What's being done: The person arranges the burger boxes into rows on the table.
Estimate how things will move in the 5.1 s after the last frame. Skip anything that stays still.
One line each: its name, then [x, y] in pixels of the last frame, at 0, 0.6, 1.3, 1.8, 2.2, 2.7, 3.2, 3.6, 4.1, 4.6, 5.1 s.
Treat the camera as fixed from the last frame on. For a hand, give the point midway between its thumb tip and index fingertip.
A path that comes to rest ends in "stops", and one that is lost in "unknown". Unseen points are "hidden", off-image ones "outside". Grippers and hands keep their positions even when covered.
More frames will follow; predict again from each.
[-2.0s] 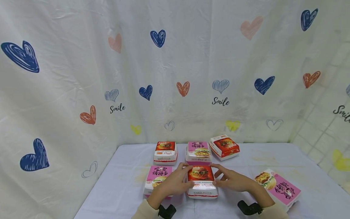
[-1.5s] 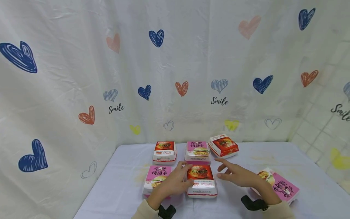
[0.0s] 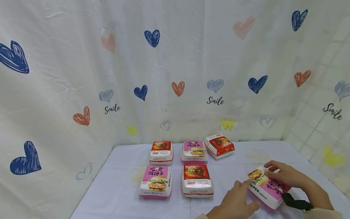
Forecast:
pink burger box: [268, 186] [257, 183] [249, 182] [247, 181] [245, 180] stops
left hand: [262, 194] [252, 187] [249, 185] [248, 185] [248, 184] [245, 184] stops
right hand: [269, 170] [258, 168] [252, 167] [250, 166] [248, 165] [249, 164] [251, 165] [252, 165] [253, 167] stops

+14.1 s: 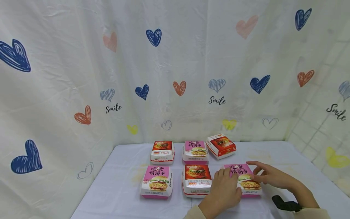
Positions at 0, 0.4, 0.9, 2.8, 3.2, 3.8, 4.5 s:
red and white burger box: [221, 147] [221, 147] [221, 147] [223, 145] [224, 147] [228, 151] [228, 151]
right hand: [254, 171] [254, 172] [255, 172] [237, 145] [238, 147] [242, 149] [242, 147]

